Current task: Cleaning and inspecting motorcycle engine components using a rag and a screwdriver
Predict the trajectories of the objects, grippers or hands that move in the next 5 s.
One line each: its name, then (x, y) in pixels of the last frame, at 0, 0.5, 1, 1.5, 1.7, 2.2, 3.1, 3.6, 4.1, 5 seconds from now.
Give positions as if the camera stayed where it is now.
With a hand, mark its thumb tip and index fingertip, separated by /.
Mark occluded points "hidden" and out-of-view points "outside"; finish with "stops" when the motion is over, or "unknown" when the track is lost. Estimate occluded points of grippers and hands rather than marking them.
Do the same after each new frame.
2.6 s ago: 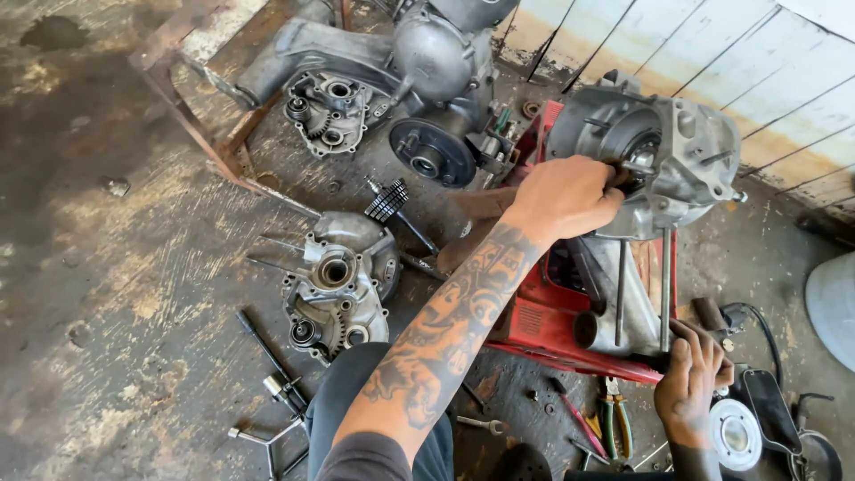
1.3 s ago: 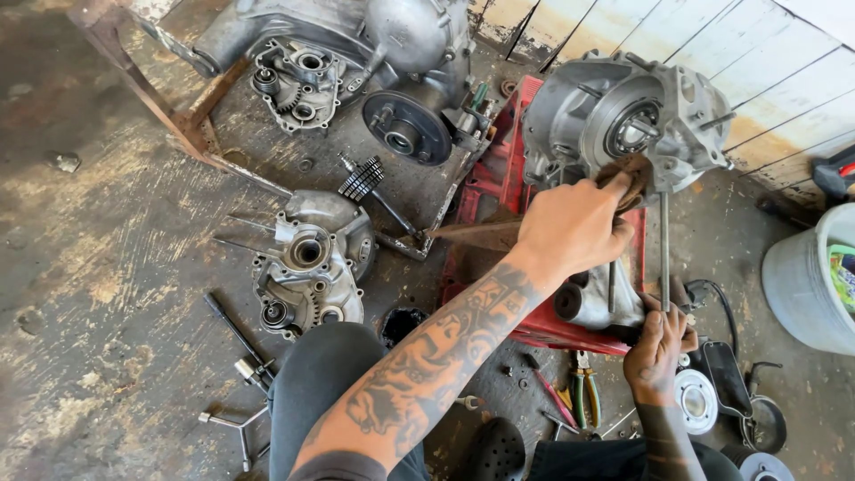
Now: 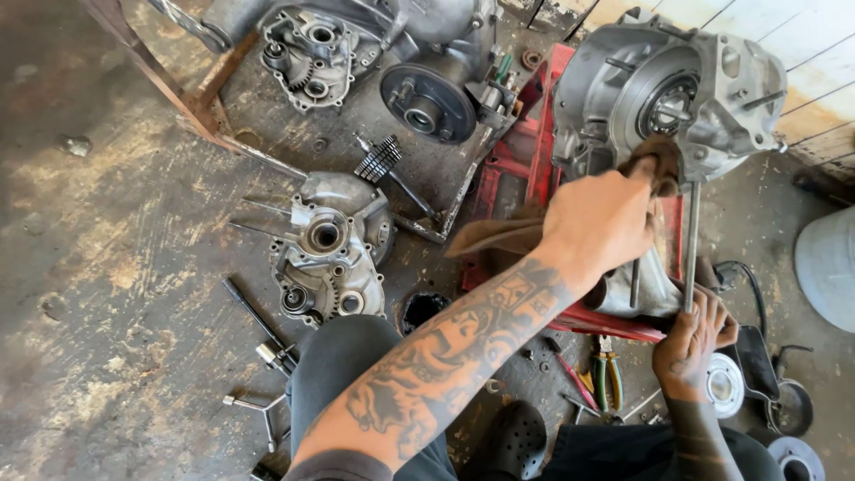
brown rag: (647, 167) (581, 183) (543, 208) (668, 240) (663, 197) (647, 149) (640, 194) (643, 195) (641, 194) (658, 205)
left hand: (642, 210)/(632, 173) (560, 189)/(546, 177) (643, 200)/(651, 157) (651, 245)/(658, 207) (637, 192)/(659, 182) (642, 149)/(671, 122) (639, 162)/(666, 116) (644, 160)/(665, 121) (624, 172)/(667, 129) (661, 154)/(670, 138)

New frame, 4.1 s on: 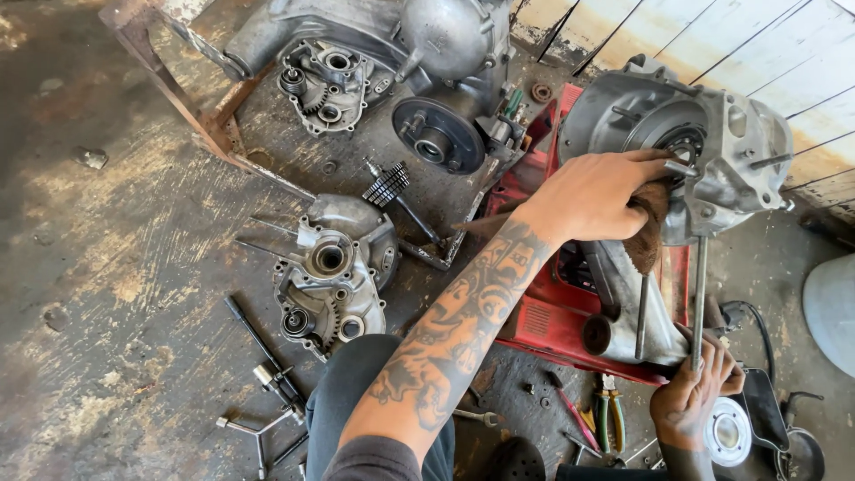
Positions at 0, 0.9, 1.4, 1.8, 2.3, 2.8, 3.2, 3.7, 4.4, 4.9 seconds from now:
brown rag: (647, 234) (663, 246) (661, 245) (615, 173) (640, 208) (669, 237) (657, 270) (660, 306) outside outside
silver crankcase half with swing arm and long studs: (671, 184) (670, 187) (676, 189) (681, 200) (653, 203) (656, 204) (639, 199) (634, 203) (639, 191) (639, 191)
left hand: (630, 211)/(673, 172) (667, 197)/(675, 180) (664, 199)/(676, 177) (612, 169)/(617, 147) (624, 256)/(642, 218) (664, 272)/(672, 238) (633, 304)/(639, 295) (619, 339)/(646, 322) outside outside
right hand: (687, 361)/(679, 330) (687, 364)/(679, 333) (688, 365)/(685, 338) (704, 364)/(688, 336) (706, 360)/(686, 330) (708, 358)/(687, 328) (697, 353)/(683, 326) (698, 354)/(690, 331) (706, 480)/(711, 408) outside

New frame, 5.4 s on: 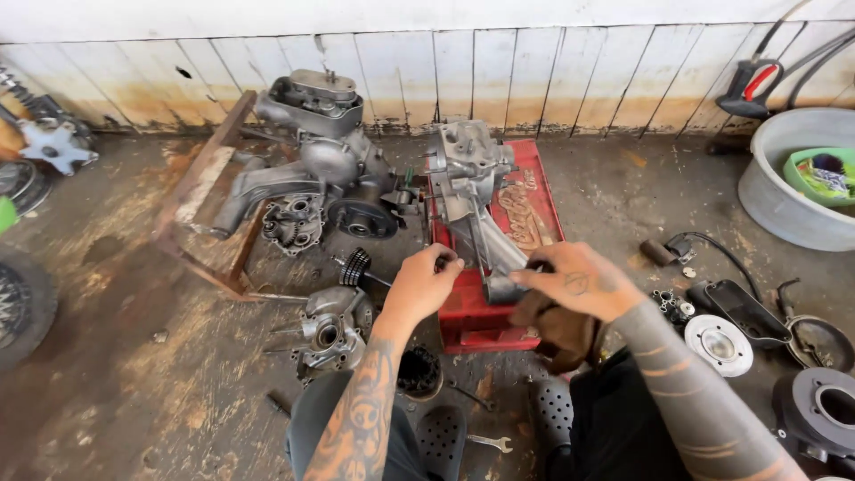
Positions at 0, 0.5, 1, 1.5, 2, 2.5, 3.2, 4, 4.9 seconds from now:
brown rag: (561, 329) (507, 321) (505, 324) (514, 319) (506, 323) (510, 323) (581, 305) (519, 255) (499, 283)
left hand: (461, 258)/(460, 256) (483, 238)/(488, 241) (492, 238)/(490, 244) (489, 234)/(496, 236) (491, 232)/(494, 236) (492, 235)/(493, 242) (503, 274)/(499, 290) (455, 255)/(459, 243) (481, 260)/(481, 247)
right hand: (505, 279)/(524, 273) (485, 277)/(501, 284) (495, 272)/(494, 283) (489, 270)/(501, 281) (494, 273)/(499, 280) (492, 274)/(500, 277) (562, 238)/(570, 246) (512, 213)/(509, 190) (520, 283)/(512, 278)

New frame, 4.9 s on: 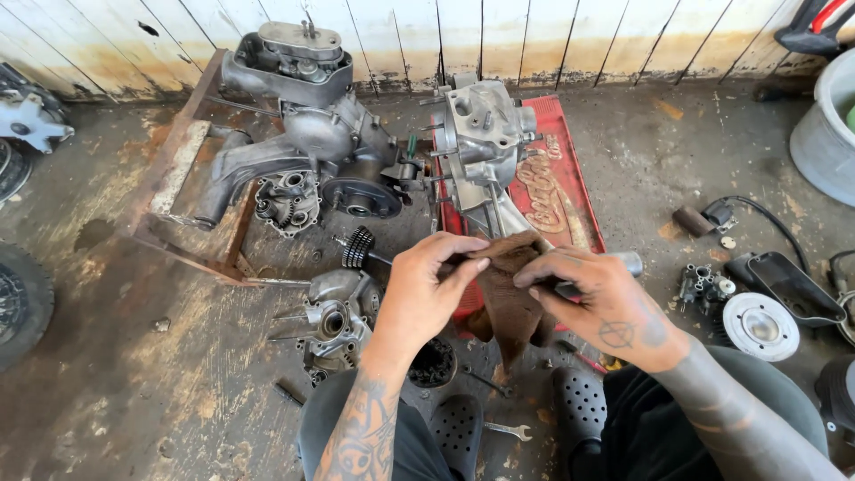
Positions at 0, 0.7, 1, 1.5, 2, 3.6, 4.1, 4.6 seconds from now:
brown rag: (510, 294) (539, 345) (581, 315) (582, 321) (579, 327) hidden hidden (599, 278)
left hand: (488, 265)/(486, 248) (533, 313)/(546, 299) (547, 340)/(580, 272) (527, 409)/(571, 293) (522, 336)/(563, 301) unknown
right hand: (537, 293)/(527, 289) (561, 314)/(545, 275) (594, 277)/(579, 265) (620, 262)/(596, 253) (613, 274)/(594, 273) unknown

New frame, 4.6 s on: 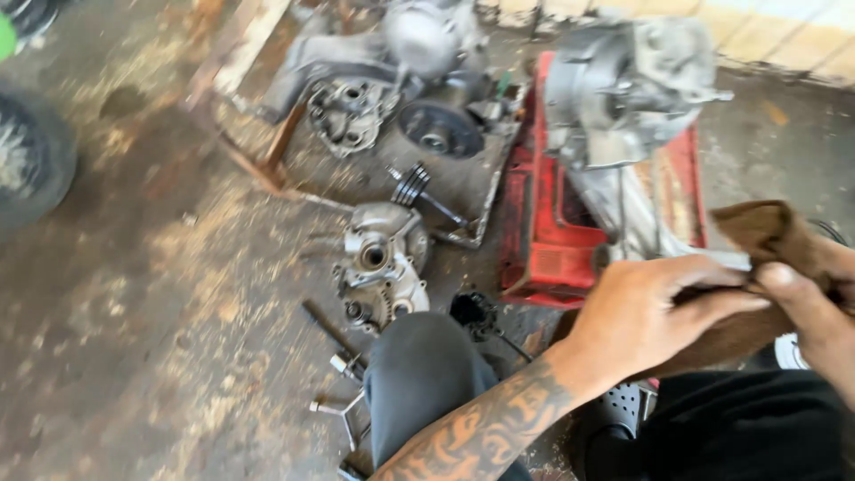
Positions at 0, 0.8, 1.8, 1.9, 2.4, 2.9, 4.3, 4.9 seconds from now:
brown rag: (748, 294) (705, 225) (668, 214) (664, 214) (599, 240) (622, 213) (618, 233) (633, 236)
silver crankcase half with swing arm and long studs: (625, 127) (625, 127) (630, 101) (631, 99) (631, 102) (630, 97) stops
left hand: (745, 308)/(740, 280) (652, 221)/(613, 188) (644, 224)/(607, 187) (648, 227)/(607, 187) (644, 226)/(621, 190) (623, 211)/(616, 196) (635, 217)/(632, 200) (632, 220)/(633, 201)
right hand: (774, 280)/(761, 243) (697, 122)/(715, 90) (717, 125)/(758, 96) (697, 124)/(730, 102) (602, 172)/(603, 162) (650, 133)/(640, 111) (626, 111)/(634, 106) (647, 112)/(652, 107)

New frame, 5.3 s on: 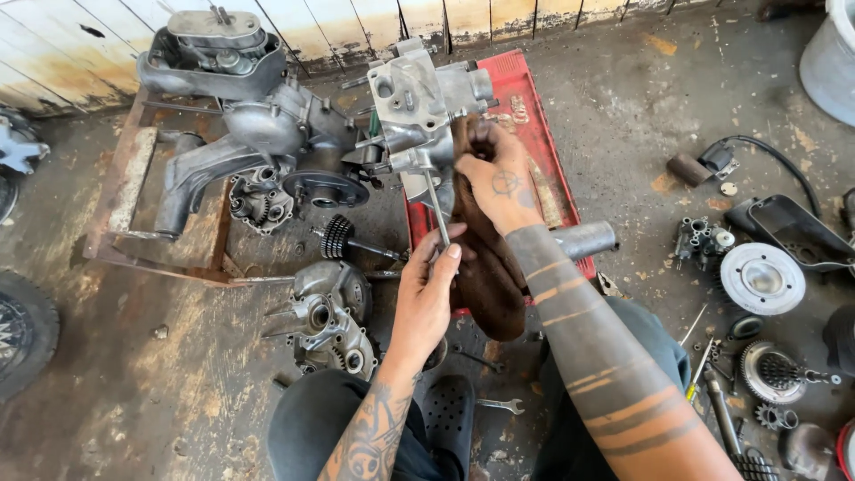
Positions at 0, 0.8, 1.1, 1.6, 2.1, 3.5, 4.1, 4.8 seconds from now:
brown rag: (484, 261) (477, 271) (485, 276) (521, 269) (532, 268) (483, 294) (530, 303) (529, 368)
silver crankcase half with swing arm and long studs: (425, 131) (428, 129) (428, 126) (431, 128) (416, 136) (424, 136) (429, 162) (429, 162)
left hand: (456, 252)/(462, 229) (457, 250)/(444, 252) (455, 249)/(445, 250) (450, 251)/(441, 257) (445, 266)/(447, 258) (459, 252)/(447, 260) (413, 244)/(421, 259) (532, 369)/(540, 334)
right hand: (461, 159)/(466, 144) (445, 171)/(432, 155) (464, 184)/(443, 166) (450, 185)/(433, 153) (453, 217)/(428, 180) (476, 222)/(473, 185) (533, 283)/(526, 255) (566, 320)/(560, 298)

